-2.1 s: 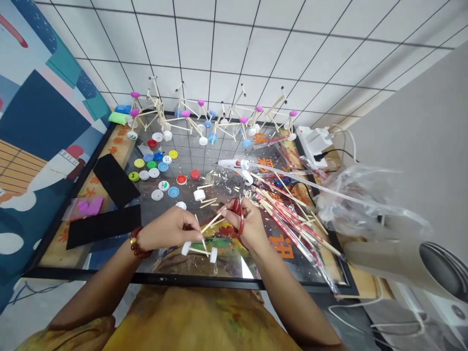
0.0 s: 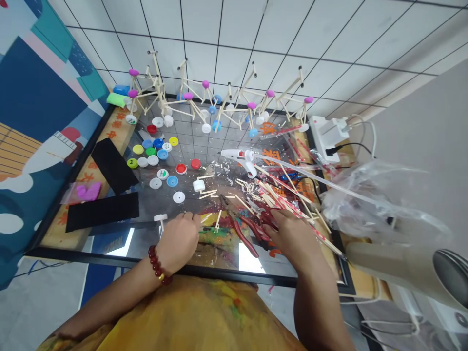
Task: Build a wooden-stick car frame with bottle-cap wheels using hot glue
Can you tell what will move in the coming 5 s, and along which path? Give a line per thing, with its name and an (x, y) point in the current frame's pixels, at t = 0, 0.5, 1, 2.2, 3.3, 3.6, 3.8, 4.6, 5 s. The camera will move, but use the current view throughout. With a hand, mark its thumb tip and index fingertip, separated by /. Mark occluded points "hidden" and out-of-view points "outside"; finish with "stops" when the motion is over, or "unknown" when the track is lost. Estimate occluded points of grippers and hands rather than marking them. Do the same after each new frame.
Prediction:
rusty pliers with red grips: (237, 223) (237, 223) (237, 223) (233, 218) (236, 230) (247, 234) (239, 227) (244, 221) (243, 225)
pair of short wooden sticks: (205, 218) (200, 209) (206, 203) (207, 207) (209, 207) (205, 209) (206, 209) (212, 199) (217, 205)
left hand: (190, 229)/(195, 229) (205, 211)/(198, 211) (211, 201)/(205, 202) (213, 210)/(215, 202) (215, 203)/(218, 204) (213, 205)/(215, 205) (214, 203)/(213, 201) (219, 207)/(224, 202) (220, 216)/(228, 208)
right hand: (267, 222)/(269, 221) (246, 224)/(242, 217) (211, 224)/(210, 225) (239, 233)/(245, 225) (239, 238)/(240, 235) (260, 263)/(257, 270) (230, 251)/(235, 247) (245, 247)/(240, 239) (250, 251)/(242, 238)

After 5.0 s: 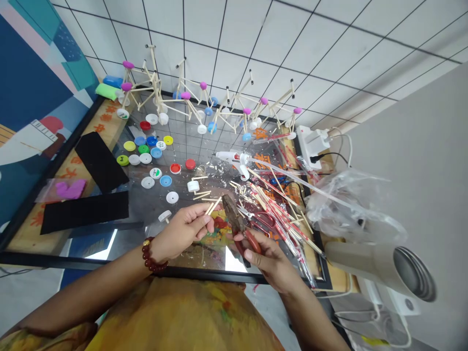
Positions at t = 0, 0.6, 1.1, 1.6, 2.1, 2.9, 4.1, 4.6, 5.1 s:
rusty pliers with red grips: (238, 226) (241, 217) (233, 218) (231, 219) (227, 220) (231, 210) (255, 208) (245, 207) (231, 223)
pair of short wooden sticks: (213, 207) (206, 213) (212, 218) (212, 220) (209, 222) (209, 215) (204, 203) (208, 204) (200, 216)
left hand: (216, 217)/(224, 209) (215, 209)/(213, 204) (223, 218)/(220, 213) (222, 218)/(220, 212) (216, 214)/(217, 209) (219, 209)/(218, 207) (213, 202)/(211, 205) (217, 204)/(218, 208) (205, 219)/(214, 215)
right hand: (244, 252)/(236, 240) (225, 246)/(243, 246) (216, 241)/(233, 245) (214, 240)/(233, 245) (214, 243)/(232, 245) (212, 232)/(233, 233) (220, 232)/(238, 221) (219, 227)/(230, 222) (235, 253)/(225, 234)

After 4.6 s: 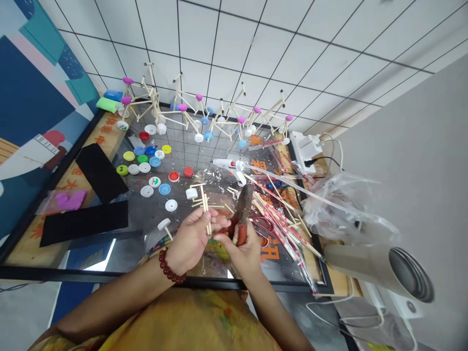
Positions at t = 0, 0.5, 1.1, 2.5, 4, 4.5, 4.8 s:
rusty pliers with red grips: (242, 214) (230, 230) (230, 236) (225, 208) (232, 220) (237, 226) (234, 231)
pair of short wooden sticks: (206, 212) (198, 224) (196, 233) (198, 211) (211, 224) (207, 217) (203, 229)
left hand: (215, 211)/(216, 215) (204, 227)/(212, 222) (202, 235)/(213, 228) (207, 205)/(205, 211) (218, 215)/(218, 211) (216, 218)/(218, 214) (217, 222)/(218, 222)
right hand: (218, 234)/(229, 228) (233, 260)/(224, 241) (229, 263)/(224, 250) (238, 220)/(230, 205) (210, 245)/(229, 215) (235, 243)/(240, 232) (235, 256)/(239, 251)

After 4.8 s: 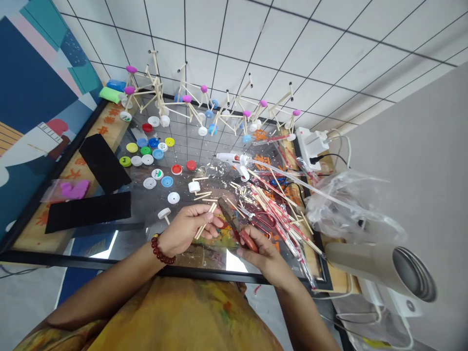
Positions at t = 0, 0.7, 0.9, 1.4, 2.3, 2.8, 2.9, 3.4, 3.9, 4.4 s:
rusty pliers with red grips: (235, 224) (236, 232) (236, 234) (232, 233) (232, 235) (236, 237) (237, 237) (242, 238) stops
pair of short wooden sticks: (205, 221) (207, 221) (208, 222) (207, 221) (206, 221) (201, 219) (193, 217) (177, 217) (180, 215) (186, 214)
left hand: (219, 214)/(220, 215) (217, 222)/(219, 225) (216, 223)/(218, 228) (216, 223)/(216, 229) (214, 214)/(216, 211) (174, 233)/(176, 228) (158, 230)/(159, 218) (167, 226)/(169, 223) (167, 225)/(170, 222) (173, 235)/(175, 227)
right hand: (236, 248)/(239, 244) (242, 256)/(244, 252) (241, 256)/(239, 252) (232, 249)/(233, 250) (225, 248)/(231, 233) (214, 205)/(214, 212) (204, 201)/(207, 209) (185, 206)/(185, 209) (182, 211)/(183, 211) (190, 205)/(189, 211)

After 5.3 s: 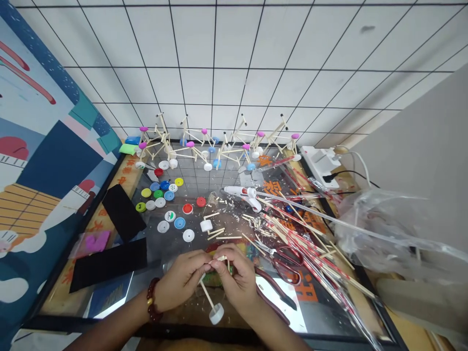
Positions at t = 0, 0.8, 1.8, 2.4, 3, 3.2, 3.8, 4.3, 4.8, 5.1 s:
pair of short wooden sticks: (216, 259) (215, 258) (212, 274) (212, 252) (209, 258) (208, 260) (202, 261) (197, 254) (205, 273) (198, 262)
left hand: (210, 267)/(215, 277) (201, 267)/(203, 280) (199, 269)/(202, 276) (204, 266)/(208, 265) (207, 273)/(211, 272) (210, 276)/(213, 273) (208, 271)/(211, 268) (205, 265)/(207, 261) (211, 284)/(214, 279) (205, 264)/(208, 260)
right hand: (217, 262)/(214, 263) (208, 258)/(206, 261) (208, 275)/(199, 269) (208, 254)/(207, 249) (207, 257)/(207, 253) (206, 262)/(206, 259) (201, 267)/(204, 237) (197, 270)/(207, 232) (207, 263)/(207, 260) (194, 281)/(200, 240)

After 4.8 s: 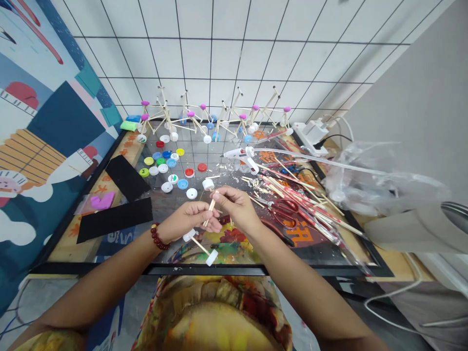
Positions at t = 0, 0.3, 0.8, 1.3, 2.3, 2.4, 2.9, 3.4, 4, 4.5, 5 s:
red-handled scissors: (282, 209) (282, 209) (282, 209) (273, 211) (230, 201) (228, 202) (226, 214) (227, 224) (223, 216) (219, 214) (218, 212)
pair of short wooden sticks: (211, 208) (204, 201) (198, 200) (194, 195) (192, 191) (192, 193) (200, 200) (208, 209) (204, 206) stops
left hand: (217, 214)/(219, 217) (210, 199)/(212, 201) (205, 196)/(206, 195) (200, 191)/(201, 189) (199, 194)/(204, 191) (199, 194)/(205, 195) (207, 204)/(205, 214) (209, 211)/(210, 220) (206, 207)/(208, 219) (207, 207)/(209, 218) (205, 206)/(206, 216)
right hand: (212, 195)/(212, 199) (201, 215)/(204, 185) (199, 215)/(205, 181) (267, 208)/(260, 207) (218, 210)/(229, 203) (215, 213)/(229, 205) (213, 217)/(224, 213) (223, 222)/(226, 216) (220, 219)/(224, 214) (217, 216)/(221, 213) (216, 214)/(221, 211)

